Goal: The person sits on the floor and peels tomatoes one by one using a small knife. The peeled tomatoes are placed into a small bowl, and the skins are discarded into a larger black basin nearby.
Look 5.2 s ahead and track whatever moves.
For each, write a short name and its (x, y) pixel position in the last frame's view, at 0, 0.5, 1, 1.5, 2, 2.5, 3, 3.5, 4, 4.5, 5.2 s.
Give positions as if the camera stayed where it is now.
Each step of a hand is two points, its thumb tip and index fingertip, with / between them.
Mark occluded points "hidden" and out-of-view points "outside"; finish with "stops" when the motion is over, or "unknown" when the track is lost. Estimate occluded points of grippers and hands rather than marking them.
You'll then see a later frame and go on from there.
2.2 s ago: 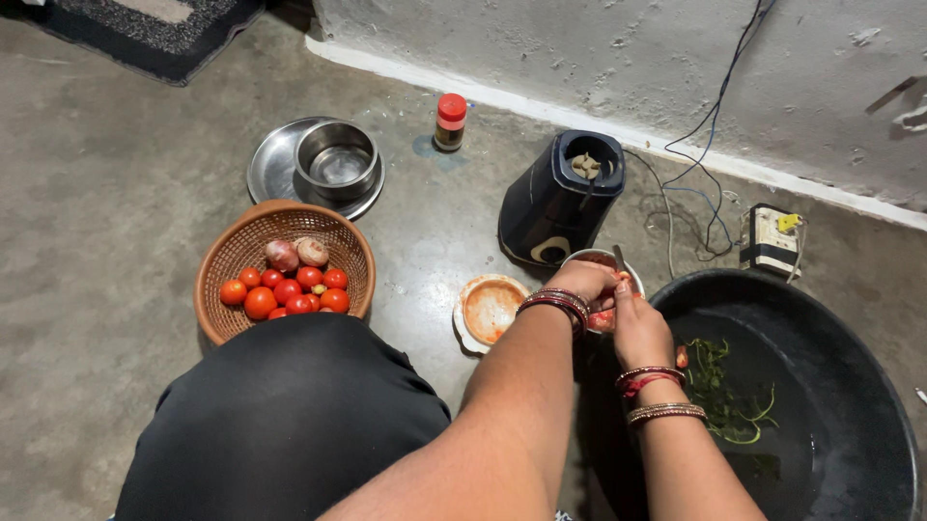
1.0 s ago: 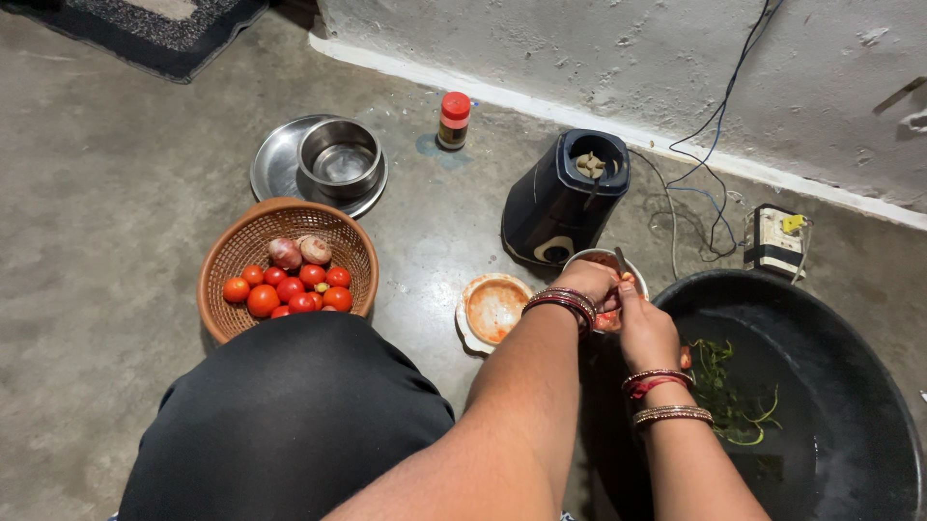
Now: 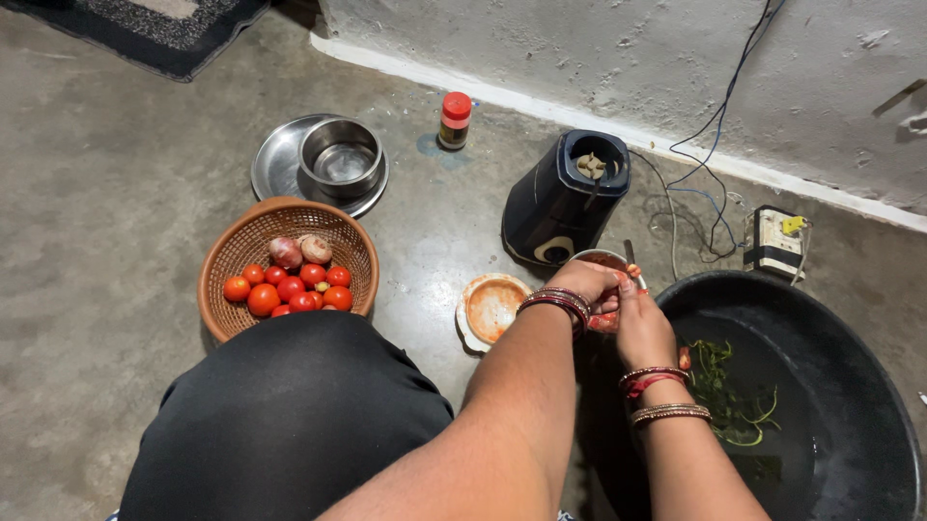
right hand: (630, 281)/(620, 291) (628, 281)/(602, 307) (636, 279)/(608, 292) (623, 280)/(604, 303) (626, 283)/(610, 309) (625, 280)/(620, 300) (625, 278)/(618, 300) (625, 280)/(607, 304) (629, 281)/(607, 308) (628, 281)/(621, 299) (623, 284)/(602, 309)

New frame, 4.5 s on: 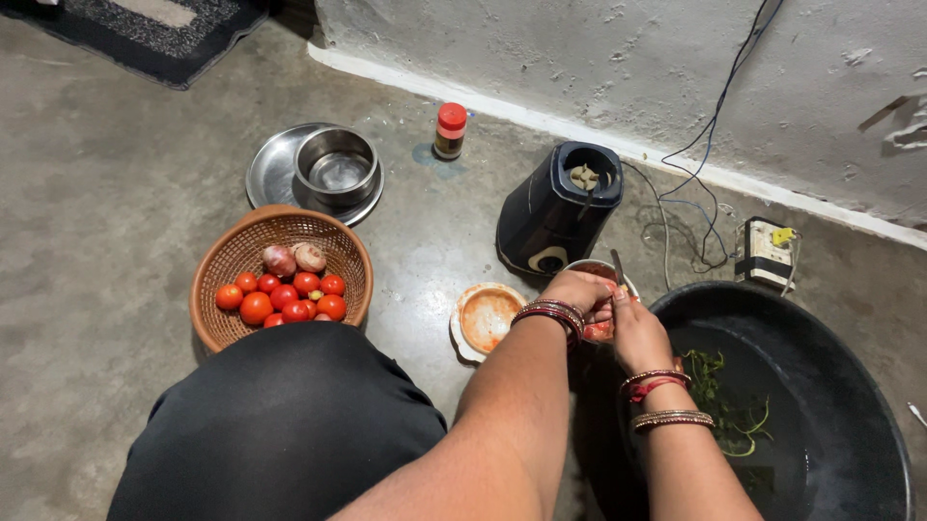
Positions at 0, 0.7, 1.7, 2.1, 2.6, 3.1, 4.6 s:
right hand: (622, 290)/(615, 307) (616, 292)/(596, 318) (634, 287)/(622, 323) (621, 286)/(598, 305) (619, 283)/(603, 313) (628, 290)/(627, 328) (631, 292)/(628, 327)

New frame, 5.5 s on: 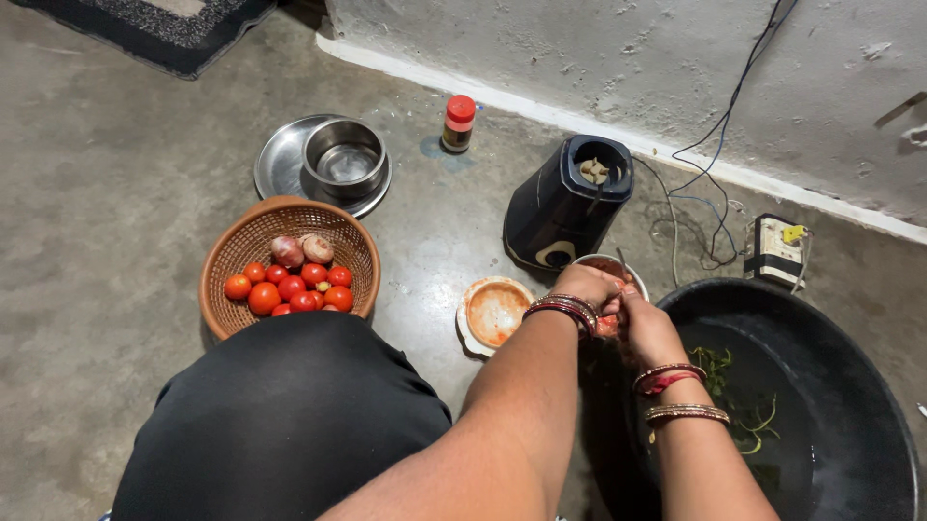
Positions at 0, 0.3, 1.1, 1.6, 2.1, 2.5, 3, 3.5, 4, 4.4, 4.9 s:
right hand: (632, 288)/(615, 314) (638, 287)/(617, 314) (631, 292)/(631, 324) (633, 293)/(611, 313) (628, 293)/(619, 323) (631, 295)/(627, 311) (632, 294)/(617, 307) (630, 291)/(626, 307) (625, 293)/(618, 314) (628, 291)/(630, 314) (627, 296)/(625, 316)

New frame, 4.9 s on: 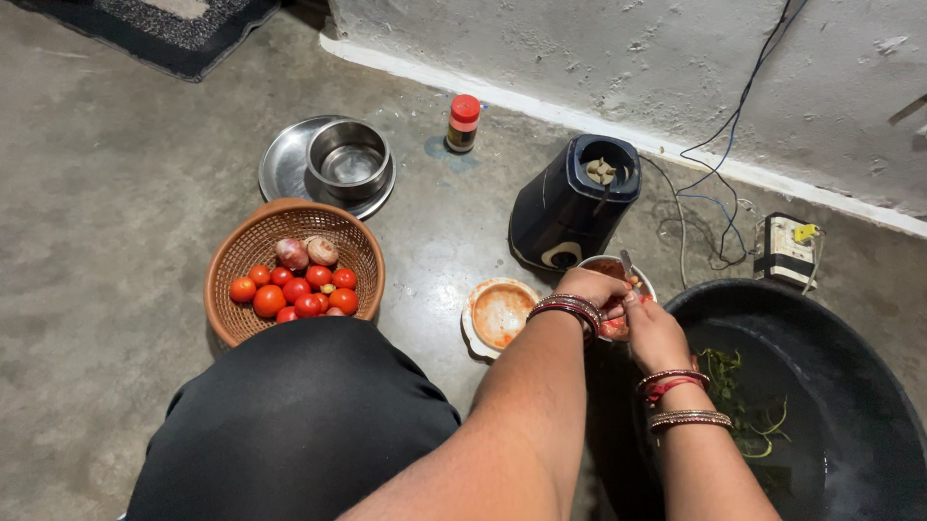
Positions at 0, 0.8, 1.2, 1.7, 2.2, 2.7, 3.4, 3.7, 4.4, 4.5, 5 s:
left hand: (629, 287)/(626, 286) (629, 268)/(625, 271) (613, 281)/(616, 274) (620, 290)/(625, 280) (615, 287)/(620, 276) (619, 280)/(623, 281) (616, 279)/(620, 276) (612, 292)/(620, 277) (615, 281)/(617, 285) (625, 279)/(623, 282) (623, 286)/(622, 286)

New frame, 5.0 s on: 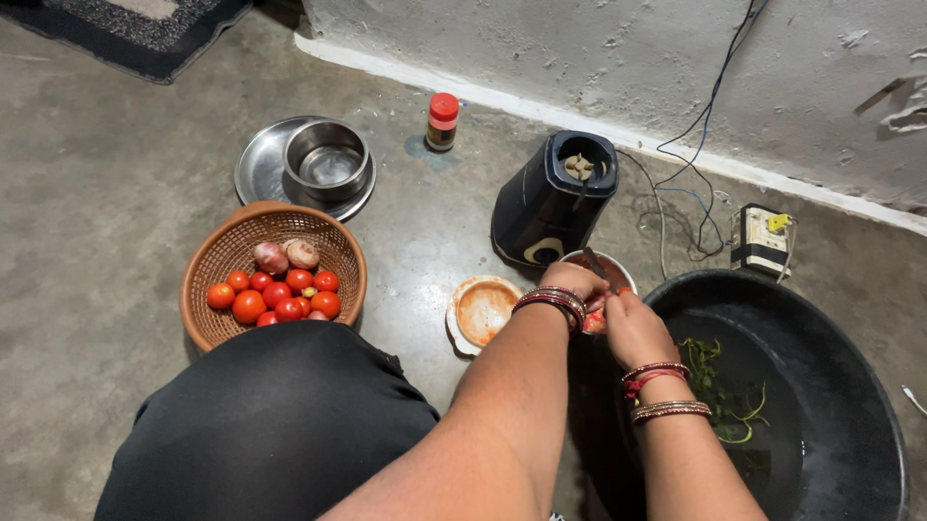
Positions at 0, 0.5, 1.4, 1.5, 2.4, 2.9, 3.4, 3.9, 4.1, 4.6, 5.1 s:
small knife with blue handle: (598, 269) (600, 267) (605, 265) (605, 265) (630, 279) (628, 268) (621, 266) (612, 271) (611, 272) (620, 274) (637, 274)
left hand: (607, 280)/(606, 281) (600, 283)/(601, 287) (603, 283)/(604, 280) (609, 279)/(609, 279) (599, 281)/(604, 272) (616, 279)/(618, 282) (599, 284)/(601, 275) (606, 287)/(608, 284) (605, 286)/(609, 290) (614, 282)/(615, 281) (630, 277)/(625, 272)
right hand: (613, 294)/(616, 306) (617, 295)/(610, 303) (609, 287)/(592, 303) (606, 288)/(591, 304) (611, 298)/(625, 303) (612, 295)/(624, 292) (606, 293)/(607, 306) (605, 295)/(607, 310) (606, 296)/(612, 319) (628, 290)/(627, 327) (631, 297)/(629, 329)

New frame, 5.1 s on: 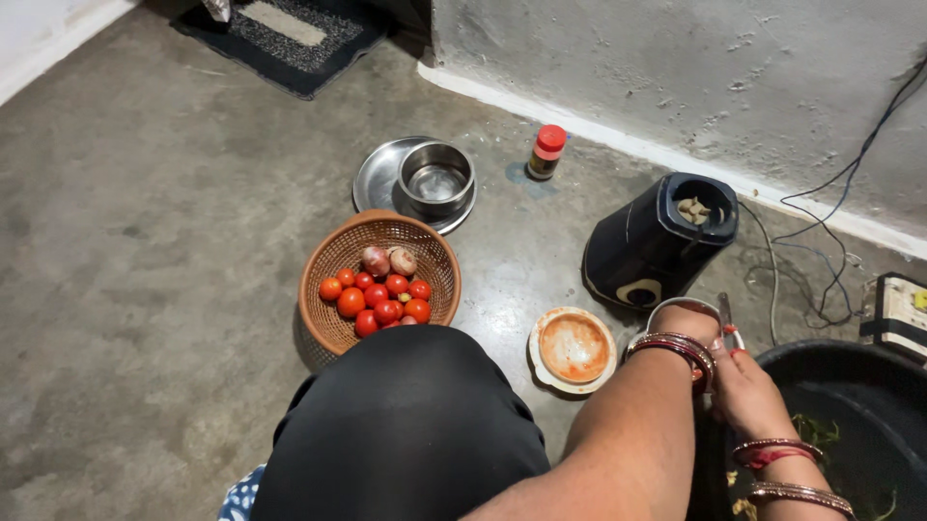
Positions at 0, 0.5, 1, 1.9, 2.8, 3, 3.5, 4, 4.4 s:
small knife with blue handle: (727, 320) (715, 313) (720, 314) (712, 307) (718, 303) (714, 305) (700, 309) (715, 310) (699, 309)
left hand: (719, 322)/(713, 316) (711, 321)/(711, 316) (706, 320)/(714, 316) (709, 328)/(711, 334) (703, 315)/(711, 317) (704, 320)/(707, 321) stops
right hand: (718, 343)/(712, 378) (728, 335)/(717, 374) (717, 335)/(705, 366) (710, 332)/(686, 344) (703, 329)/(685, 349) (705, 329)/(683, 346) (705, 331)/(696, 369) (706, 331)/(684, 351) (699, 325)/(680, 357)

